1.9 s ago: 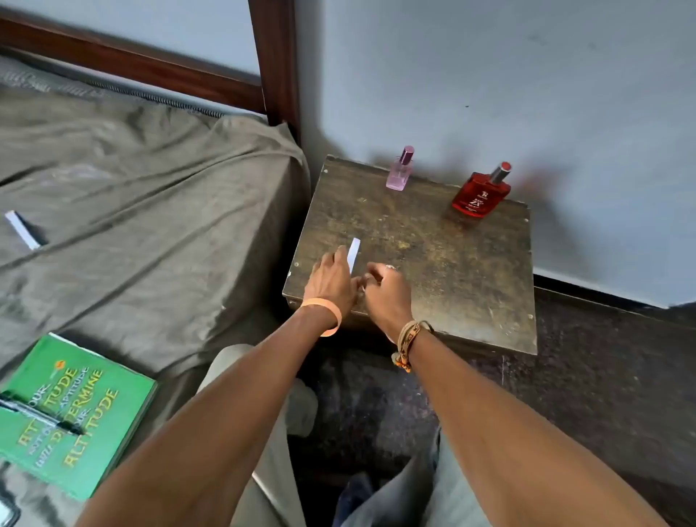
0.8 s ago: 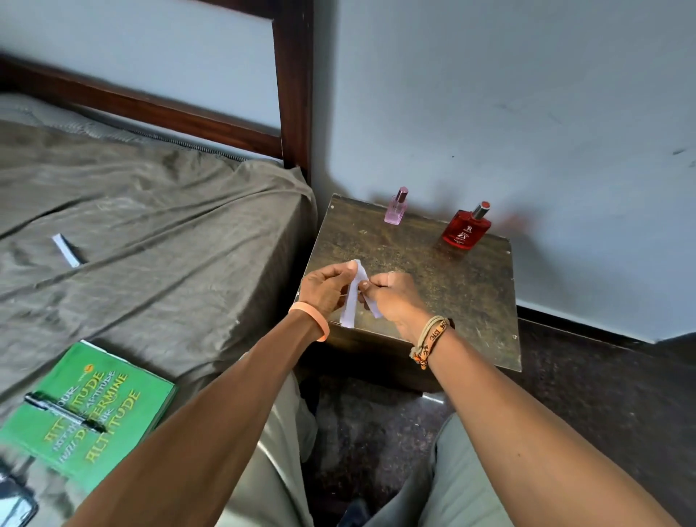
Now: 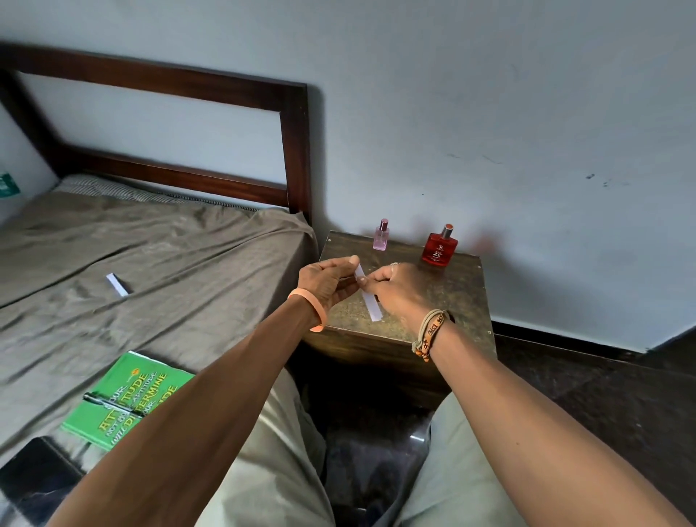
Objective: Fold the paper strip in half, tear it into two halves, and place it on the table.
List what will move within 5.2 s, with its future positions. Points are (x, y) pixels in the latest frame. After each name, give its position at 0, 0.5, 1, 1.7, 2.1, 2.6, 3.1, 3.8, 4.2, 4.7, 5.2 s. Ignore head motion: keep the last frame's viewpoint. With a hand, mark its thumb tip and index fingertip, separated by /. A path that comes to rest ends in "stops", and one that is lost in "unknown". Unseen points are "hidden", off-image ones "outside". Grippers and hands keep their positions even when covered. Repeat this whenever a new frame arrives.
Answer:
left hand: (358, 262)/(358, 264) (349, 266)/(347, 268) (360, 269)/(360, 271) (354, 269)/(352, 272) (353, 272)/(351, 275) (361, 283)/(360, 286) (373, 286)/(374, 291) (365, 273)/(364, 271) (360, 270)/(358, 268) (352, 271)/(353, 269) (342, 270)/(342, 269)
right hand: (357, 278)/(361, 284) (366, 279)/(366, 289) (364, 287)/(366, 292) (369, 292)/(372, 279) (361, 292)/(360, 286) (366, 284)/(366, 282) (376, 260)/(381, 264) (363, 283)/(370, 282) (358, 283)/(367, 278) (348, 277)/(355, 279) (348, 276)/(345, 280)

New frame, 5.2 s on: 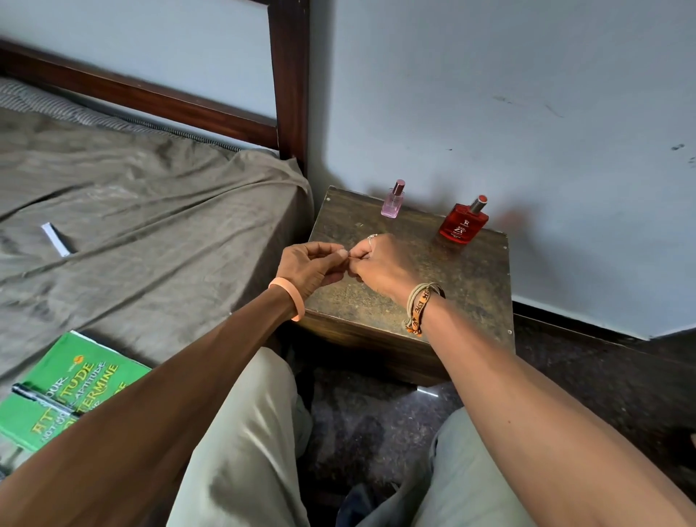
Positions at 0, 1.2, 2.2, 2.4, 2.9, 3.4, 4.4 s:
white paper strip: hidden (336, 268) (362, 271) (378, 274) (454, 309) (474, 304) (463, 303)
left hand: (346, 255)/(345, 253) (332, 262)/(332, 268) (335, 245)/(333, 243) (359, 252)/(357, 259) (429, 276)/(429, 278) (455, 309)/(447, 295) (426, 297)/(432, 294)
right hand: (353, 263)/(348, 269) (338, 258)/(338, 262) (356, 252)/(357, 257) (366, 260)/(369, 264) (430, 304)/(433, 297) (448, 320)/(453, 319) (447, 308)/(449, 310)

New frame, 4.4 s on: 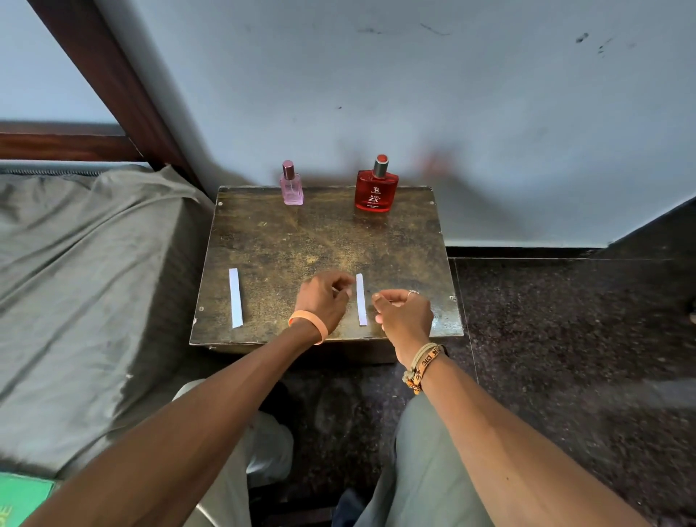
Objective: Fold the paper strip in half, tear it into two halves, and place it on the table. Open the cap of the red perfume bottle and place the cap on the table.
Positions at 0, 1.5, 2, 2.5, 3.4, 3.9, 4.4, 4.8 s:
red perfume bottle: (375, 190) (398, 187) (441, 255) (429, 280) (437, 281) stops
silver perfume cap with red top: (381, 165) (405, 167) (452, 232) (439, 262) (442, 265) stops
left hand: (347, 290)/(354, 284) (382, 189)/(389, 168) (427, 259)/(442, 234) (416, 282)/(432, 262) (447, 270)/(453, 254) (446, 269)/(457, 246) (445, 273)/(451, 255) (442, 270)/(452, 256)
right hand: (374, 295)/(376, 298) (393, 195)/(407, 176) (446, 263)/(454, 248) (433, 289)/(443, 272) (430, 282)/(434, 272) (437, 279)/(440, 278) stops

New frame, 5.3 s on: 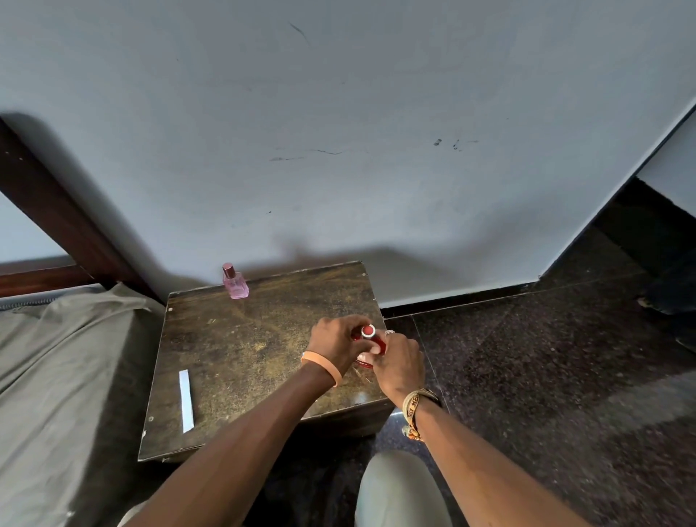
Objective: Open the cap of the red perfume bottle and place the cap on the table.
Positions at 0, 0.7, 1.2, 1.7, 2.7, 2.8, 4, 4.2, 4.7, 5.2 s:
left hand: (378, 345)/(372, 324) (368, 339)/(375, 325) (376, 343)/(371, 322) (367, 341)/(376, 320) stops

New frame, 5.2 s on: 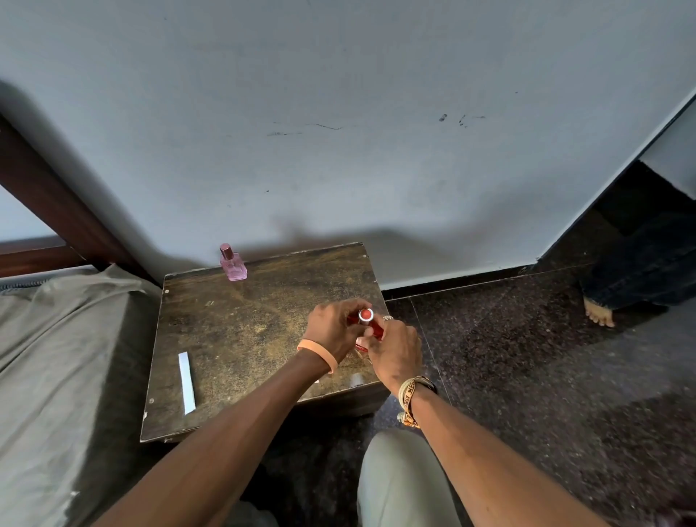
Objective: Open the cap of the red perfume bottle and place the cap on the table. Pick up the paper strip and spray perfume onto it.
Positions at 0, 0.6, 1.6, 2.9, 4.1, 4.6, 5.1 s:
silver perfume cap with red top: (365, 315) (365, 315) (363, 315) (352, 305) (173, 324) (175, 334) (175, 334)
left hand: (367, 325)/(372, 311) (372, 326)/(367, 306) (373, 323)/(368, 310) (358, 317)/(357, 298) (183, 333)/(176, 316) (186, 345)/(169, 313) (261, 330)/(270, 322)
right hand: (362, 330)/(366, 326) (362, 333)/(363, 327) (364, 333)/(362, 330) (347, 330)/(369, 296) (193, 338)/(176, 328) (193, 347)/(188, 333) (302, 329)/(291, 321)

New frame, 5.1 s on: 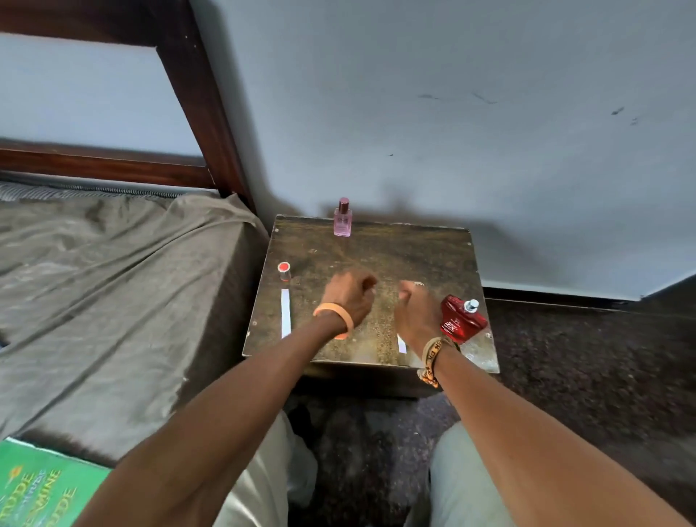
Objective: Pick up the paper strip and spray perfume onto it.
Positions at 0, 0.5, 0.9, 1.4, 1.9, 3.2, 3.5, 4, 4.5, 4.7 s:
white paper strip: (401, 343) (399, 310) (399, 312) (387, 294) (369, 307) (414, 339) (435, 334) (430, 319) (443, 298) (437, 278)
red perfume bottle: (461, 319) (461, 319) (461, 319) (461, 319) (461, 319) (456, 319) (452, 317) (457, 311) (510, 295) (524, 293)
left hand: (369, 288)/(377, 283) (401, 307)/(407, 302) (400, 311)/(399, 308) (389, 290)/(385, 288) (366, 265)/(377, 273) (419, 305)/(422, 312) (442, 299)/(444, 305) (437, 285)/(441, 289) (446, 242)/(457, 248) (437, 208)/(446, 210)
right hand: (408, 298)/(396, 288) (413, 306)/(397, 302) (416, 308)/(408, 297) (385, 294)/(386, 286) (360, 301)/(362, 290) (469, 327)/(505, 289) (440, 327)/(470, 296) (448, 311)/(466, 291) (521, 308)/(533, 255) (569, 320)/(580, 202)

